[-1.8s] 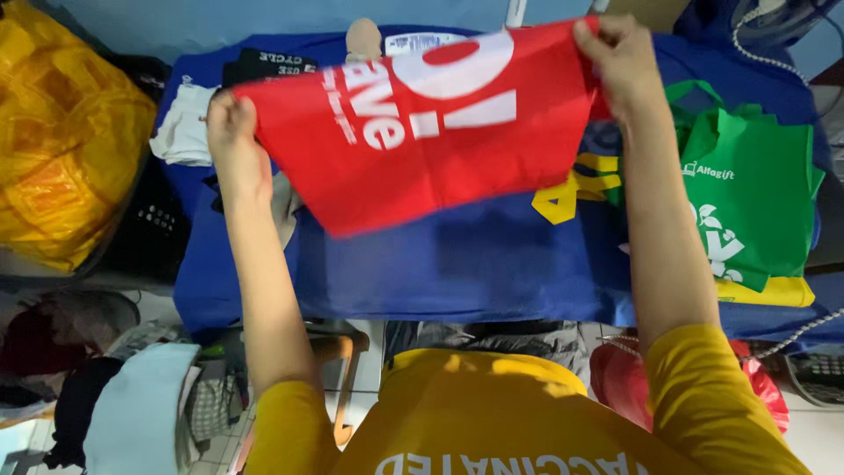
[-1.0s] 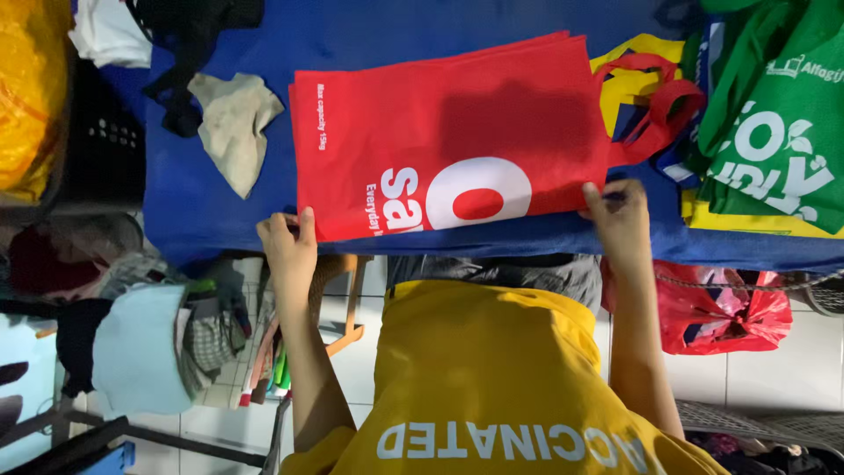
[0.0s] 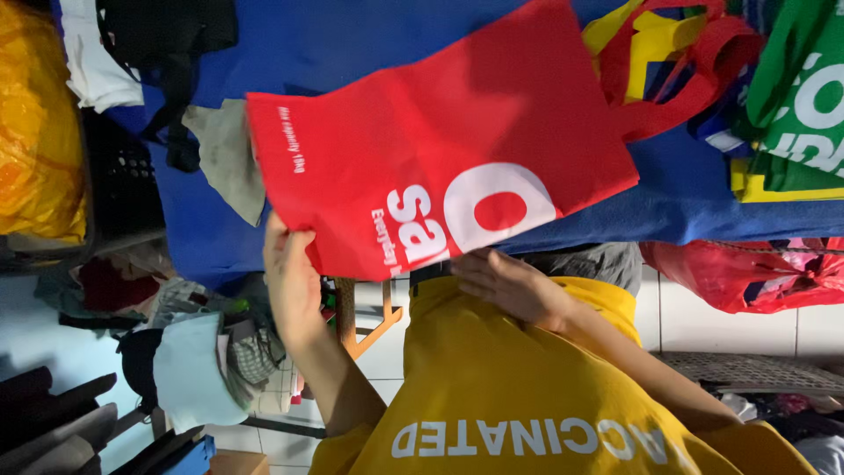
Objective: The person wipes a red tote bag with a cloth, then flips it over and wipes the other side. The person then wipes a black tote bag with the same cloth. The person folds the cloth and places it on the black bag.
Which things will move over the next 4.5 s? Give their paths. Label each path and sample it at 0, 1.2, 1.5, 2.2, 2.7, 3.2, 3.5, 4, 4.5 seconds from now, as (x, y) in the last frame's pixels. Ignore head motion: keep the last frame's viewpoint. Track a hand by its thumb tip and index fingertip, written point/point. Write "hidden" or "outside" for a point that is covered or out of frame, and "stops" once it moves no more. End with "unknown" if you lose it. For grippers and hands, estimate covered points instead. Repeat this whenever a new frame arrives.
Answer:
red tote bag: (442, 148) (581, 167) (566, 168) outside outside stops
black printed tote bag: (165, 33) (165, 33) (165, 33) (165, 33) (165, 33) (165, 33) outside (488, 85) (493, 102)
left hand: (308, 238)/(299, 209) (485, 199)/(475, 148) (482, 193)/(467, 150) (387, 171)/(386, 156) (403, 169)/(409, 158) (255, 26)/outside outside (545, 227)/(555, 205) (584, 291)/(597, 276)
right hand: (493, 254)/(463, 256) (649, 274)/(642, 255) (580, 244)/(599, 208) outside outside (585, 160)/(597, 124) (586, 152)/(599, 116) (563, 143)/(592, 93) (534, 143)/(533, 116)

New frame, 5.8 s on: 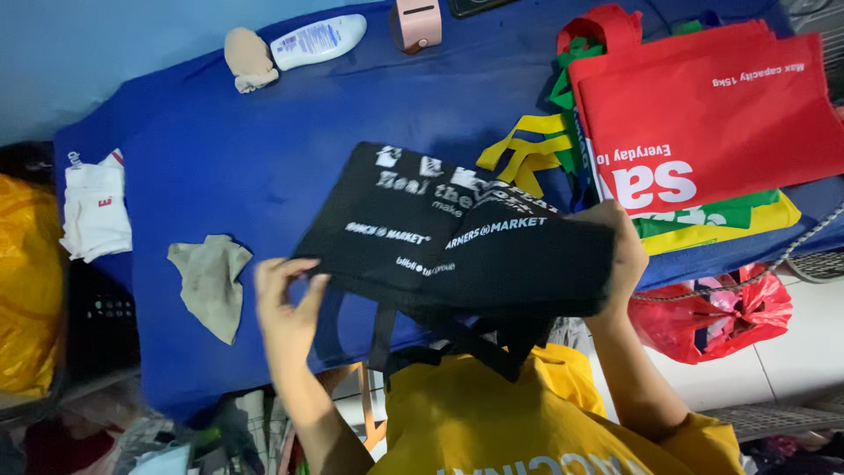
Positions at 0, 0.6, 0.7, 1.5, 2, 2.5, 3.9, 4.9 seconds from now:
black printed tote bag: (455, 244) (350, 240) (360, 237) (385, 200) stops
beige cloth: (211, 281) (211, 281) (211, 281) (211, 281) (250, 235) (483, 219) (487, 238) (464, 176)
left hand: (327, 280)/(311, 263) (90, 347)/outside (160, 279)/(43, 263) (302, 236)/(279, 213) (265, 239)/(239, 240) (471, 238)/(474, 216) (485, 256)/(502, 228) (437, 69)/(420, 54)
right hand: (581, 224)/(581, 219) (635, 130)/(632, 101) (617, 111)/(605, 96) (453, 240)/(452, 202) (444, 262)/(448, 222) (459, 326)/(467, 259) (471, 327)/(476, 277) (478, 185)/(478, 170)

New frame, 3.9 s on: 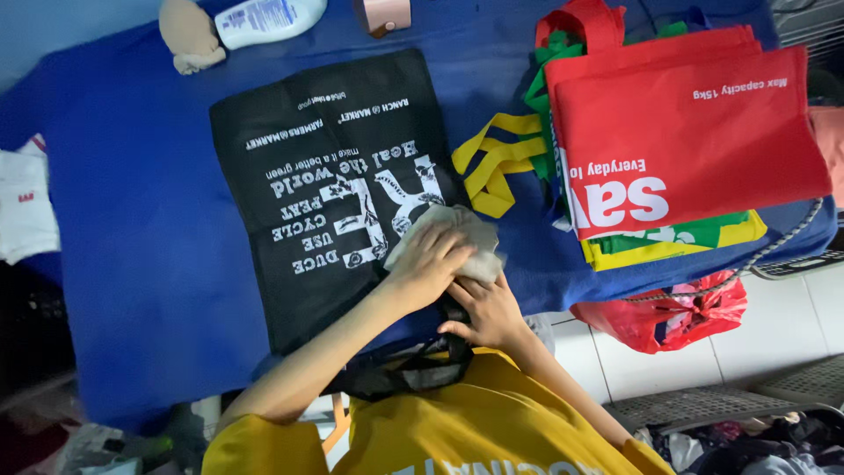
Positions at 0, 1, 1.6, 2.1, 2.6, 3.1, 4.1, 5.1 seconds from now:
beige cloth: (455, 240) (419, 172) (387, 149) (401, 172) (376, 105) (470, 261) (427, 277) (418, 250)
left hand: (453, 257)/(472, 229) (408, 49)/(388, 31) (410, 60)/(388, 47) (396, 42)/(382, 37) (392, 49)/(376, 49) (392, 47)/(377, 50) (396, 41)/(381, 44) (397, 36)/(380, 39)
right hand: (437, 329)/(444, 276) (447, 184)/(447, 168) (415, 168)/(408, 148) (443, 198)/(439, 165) (392, 137)/(395, 110) (490, 285)/(485, 267) (457, 288)/(450, 263) (451, 272)/(430, 239)

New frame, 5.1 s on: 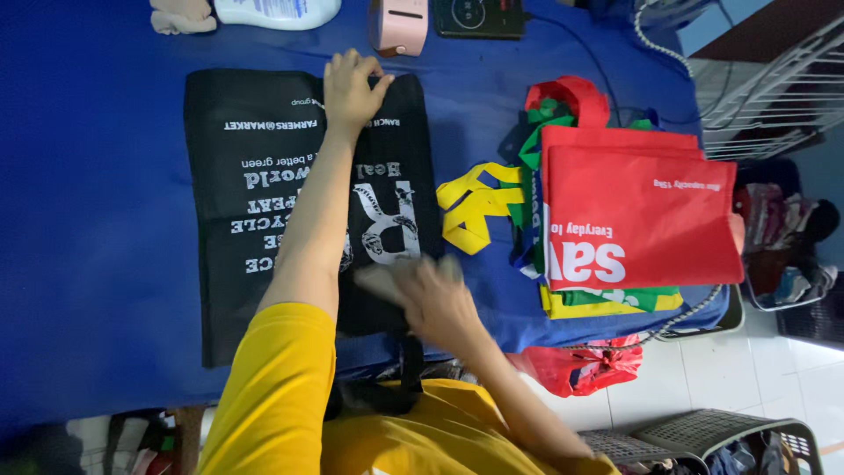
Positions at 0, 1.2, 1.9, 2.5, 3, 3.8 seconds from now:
black printed tote bag: (314, 211) (314, 211) (328, 219) (350, 242) stops
beige cloth: (393, 280) (341, 122) (410, 353) (299, 326) (254, 147) (189, 114)
left hand: (398, 70)/(381, 68) (310, 82)/(314, 64) (310, 100)/(323, 83) (290, 322)/(312, 301) (261, 163)/(236, 124) (188, 93)/(172, 75)
right hand: (411, 304)/(396, 268) (313, 149)/(316, 108) (433, 374)/(427, 352) (346, 312)/(324, 277) (356, 223)/(363, 186) (232, 114)/(214, 65)

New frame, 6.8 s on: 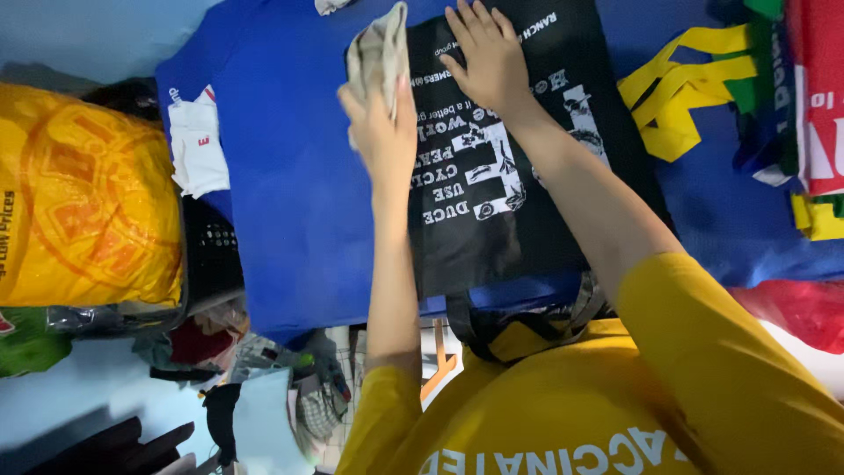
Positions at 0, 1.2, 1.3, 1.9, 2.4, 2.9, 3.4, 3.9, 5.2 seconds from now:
beige cloth: (377, 66) (377, 148) (383, 73) (482, 228) (415, 174) (484, 39) (497, 178) (467, 216) (416, 174)
left hand: (409, 85)/(388, 59) (388, 161)/(371, 142) (407, 96)/(388, 77) (486, 254)/(487, 228) (419, 205)/(401, 162) (520, 60)/(511, 7) (495, 195)/(506, 180) (446, 225)/(459, 200) (410, 210)/(427, 177)
right hand: (431, 47)/outside (434, 41)/outside (437, 43)/outside (438, 47)/outside (467, 14)/outside (492, 36)/outside (493, 31)/outside (491, 22)/outside (419, 80)/(384, 37)

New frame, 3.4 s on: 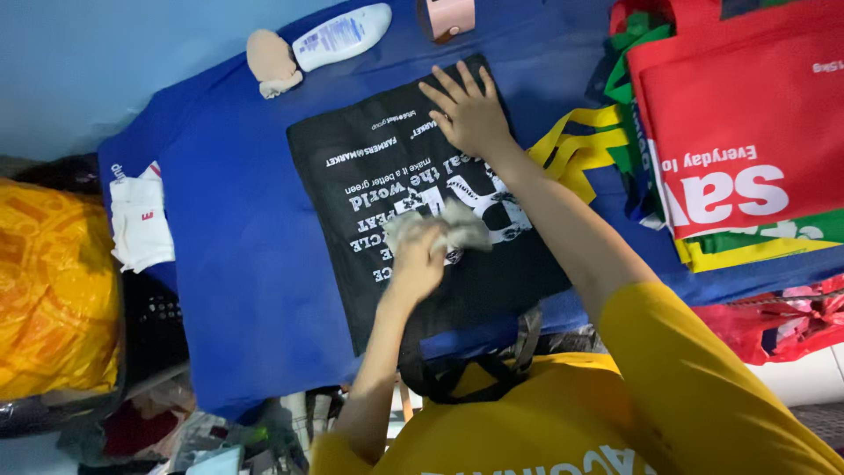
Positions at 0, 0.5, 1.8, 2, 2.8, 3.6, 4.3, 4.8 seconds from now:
beige cloth: (438, 231) (412, 268) (364, 231) (387, 333) (471, 138) (475, 162) (502, 178) (561, 276)
left hand: (437, 247)/(446, 233) (393, 278)/(404, 254) (361, 265)/(375, 234) (382, 370)/(399, 341) (488, 196)/(490, 156) (414, 157)/(420, 143) (461, 90)/(464, 60) (449, 83)/(450, 48)
right hand: (422, 109)/(410, 73) (420, 102)/(407, 65) (362, 149)/(327, 115) (355, 147)/(325, 114) (522, 254)/(517, 219) (441, 168)/(443, 119) (462, 193)/(463, 167) (584, 239)/(566, 222)

